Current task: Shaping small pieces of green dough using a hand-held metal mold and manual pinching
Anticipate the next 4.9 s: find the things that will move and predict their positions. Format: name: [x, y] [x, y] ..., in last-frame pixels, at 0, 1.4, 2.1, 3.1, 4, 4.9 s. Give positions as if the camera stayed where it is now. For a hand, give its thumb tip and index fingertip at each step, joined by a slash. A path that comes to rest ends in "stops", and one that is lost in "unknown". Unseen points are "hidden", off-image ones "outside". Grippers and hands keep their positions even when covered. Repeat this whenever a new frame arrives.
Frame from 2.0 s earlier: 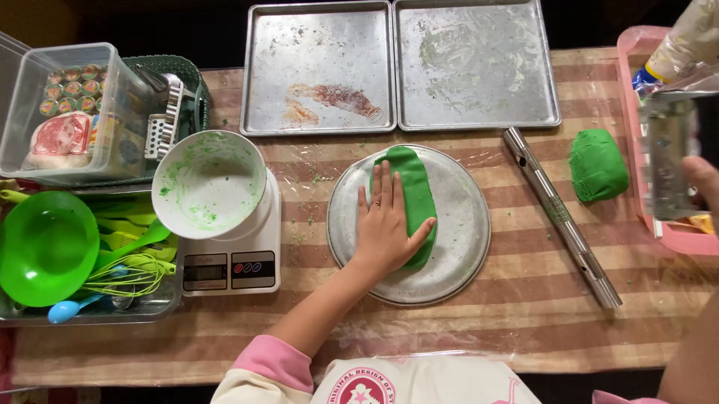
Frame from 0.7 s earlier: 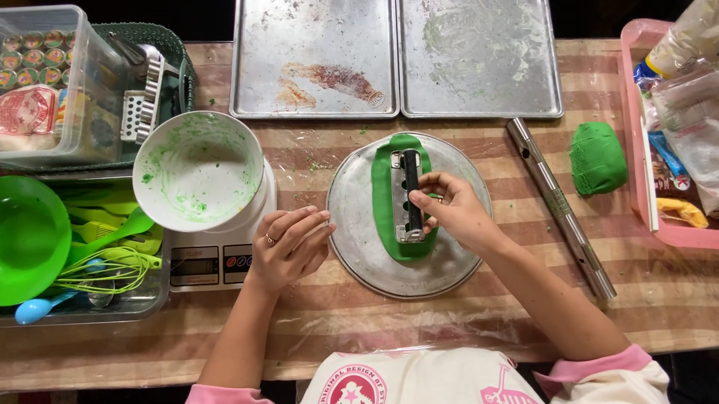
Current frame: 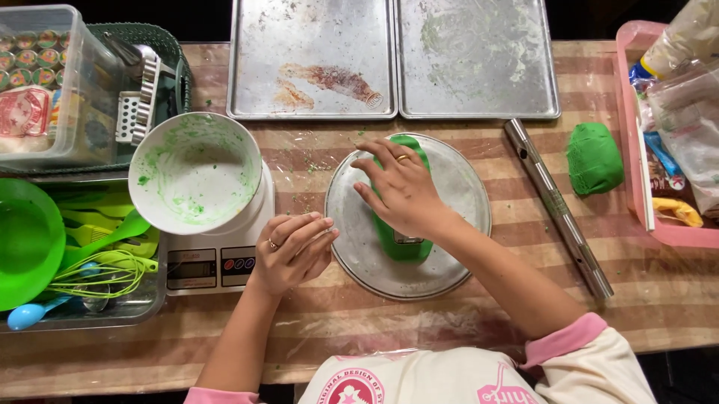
right hand: [354, 185]/[355, 168] [341, 155]/[353, 135] [336, 203]/[347, 168] [336, 193]/[351, 167] [336, 150]/[349, 127] [338, 195]/[356, 159]

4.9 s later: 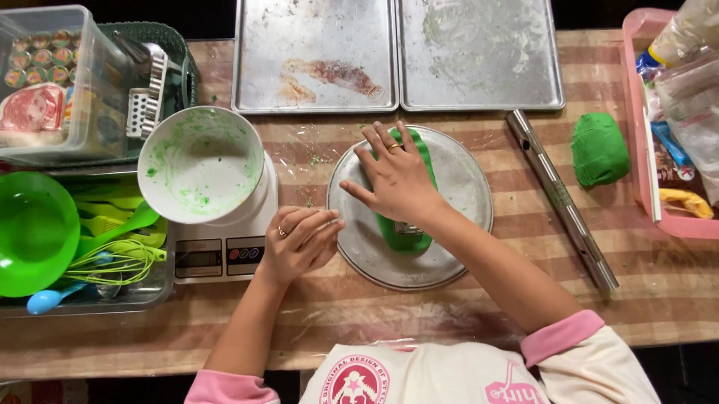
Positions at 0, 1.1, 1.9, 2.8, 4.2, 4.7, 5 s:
left hand: [336, 230]/[343, 223] [327, 230]/[335, 223] [359, 234]/[366, 215] [370, 238]/[375, 223] stops
right hand: [340, 188]/[357, 152] [341, 214]/[366, 162] [398, 155]/[368, 145] [398, 161]/[373, 162] [392, 160]/[369, 163] [394, 159]/[374, 163] [396, 162]/[378, 163]

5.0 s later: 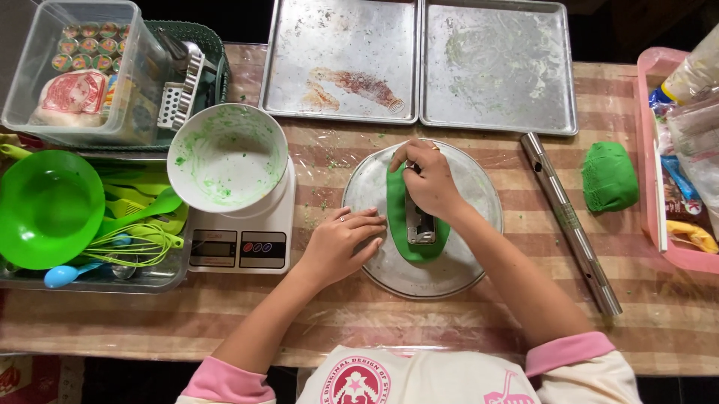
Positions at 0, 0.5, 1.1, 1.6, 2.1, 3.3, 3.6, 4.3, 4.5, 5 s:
metal mold with black handle: [420, 206] [419, 191] [419, 182] stops
flattened green dough: [400, 210] [398, 186] [397, 180] [398, 179] [397, 179] [394, 181] stops
left hand: [379, 242]/[384, 233] [441, 264]/[439, 252] [468, 234]/[462, 227] [467, 233]/[458, 229] stops
right hand: [410, 172]/[393, 172] [417, 147]/[418, 141] [407, 150]/[410, 146] [414, 151]/[416, 143] [417, 152]/[418, 141] [408, 152]/[408, 146] [397, 159]/[400, 157] [414, 146]/[412, 142] [423, 146]/[420, 145] [409, 153]/[414, 148]

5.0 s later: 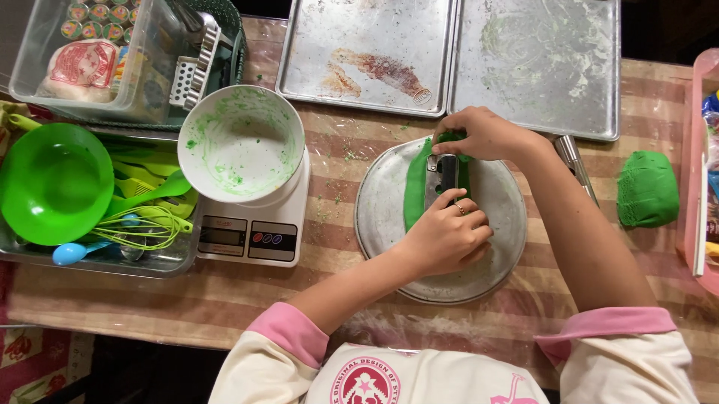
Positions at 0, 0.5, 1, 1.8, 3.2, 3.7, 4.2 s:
green dough scrap: hidden [478, 162] [475, 178] [482, 191] [483, 220] [522, 234] [501, 211]
left hand: [487, 239]/[478, 235] [487, 239]/[477, 236] [488, 238]/[476, 233] [487, 241]/[474, 235] [454, 219]/[475, 199] [458, 216]/[483, 185] [431, 225]/[471, 172]
right hand: [433, 148]/[438, 143] [469, 173]/[459, 155] [459, 190]/[467, 171] [476, 209]/[493, 207] [470, 240]/[483, 232] [514, 255]/[523, 250] [503, 240]/[497, 194]

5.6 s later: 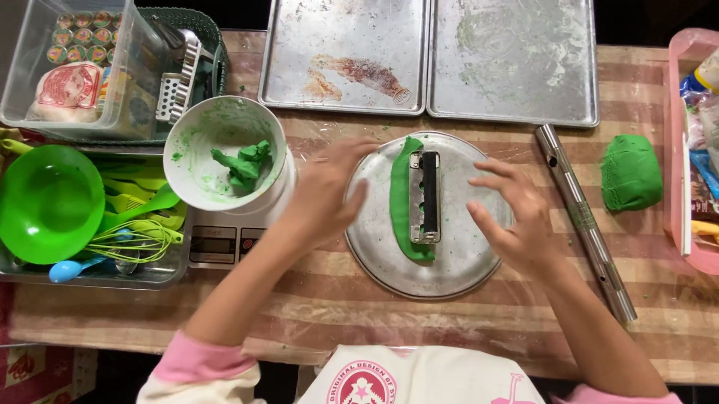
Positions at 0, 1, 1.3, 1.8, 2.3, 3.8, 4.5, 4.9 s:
metal mold with black handle: [425, 198] [424, 209] stops
flattened green dough: [401, 200] [403, 215] [404, 218] [402, 223] [402, 221] [399, 219] [216, 151] [246, 143]
left hand: [360, 183]/[378, 149] [394, 164]/[398, 159] [394, 180]/[397, 164] [399, 185]/[390, 180] [397, 200]/[386, 186] [396, 223]/[387, 213] [207, 162]/[194, 144] [268, 153]/[260, 126]
right hand: [469, 204]/[469, 184] [400, 181]/[382, 178] [390, 181]/[380, 180] [395, 178]/[382, 176] [396, 179]/[387, 177] [400, 173]/[392, 181] [402, 177]/[386, 180] [398, 171]/[386, 178]

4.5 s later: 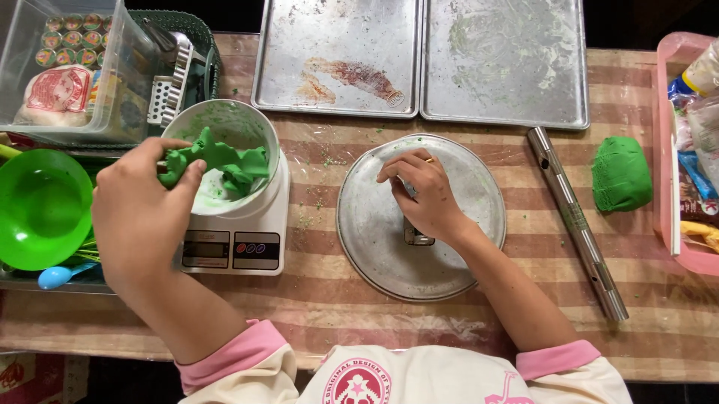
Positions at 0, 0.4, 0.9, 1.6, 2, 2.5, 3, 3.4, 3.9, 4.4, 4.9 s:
flattened green dough: [208, 157] [239, 148] [226, 153] stops
left hand: [199, 166]/[186, 148] [262, 156]/[253, 130] [395, 221]/[397, 199] [397, 210]/[399, 203] [398, 211]/[393, 202] [394, 209]/[393, 198] [256, 143]/[254, 144] [169, 132]/[153, 122] [152, 140]/[143, 120] [158, 139]/[144, 126] [177, 146]/[158, 154]
right hand: [397, 180]/[381, 183] [393, 174]/[380, 181] [402, 173]/[384, 167] [397, 175]/[381, 175] [397, 176]/[383, 175] stops

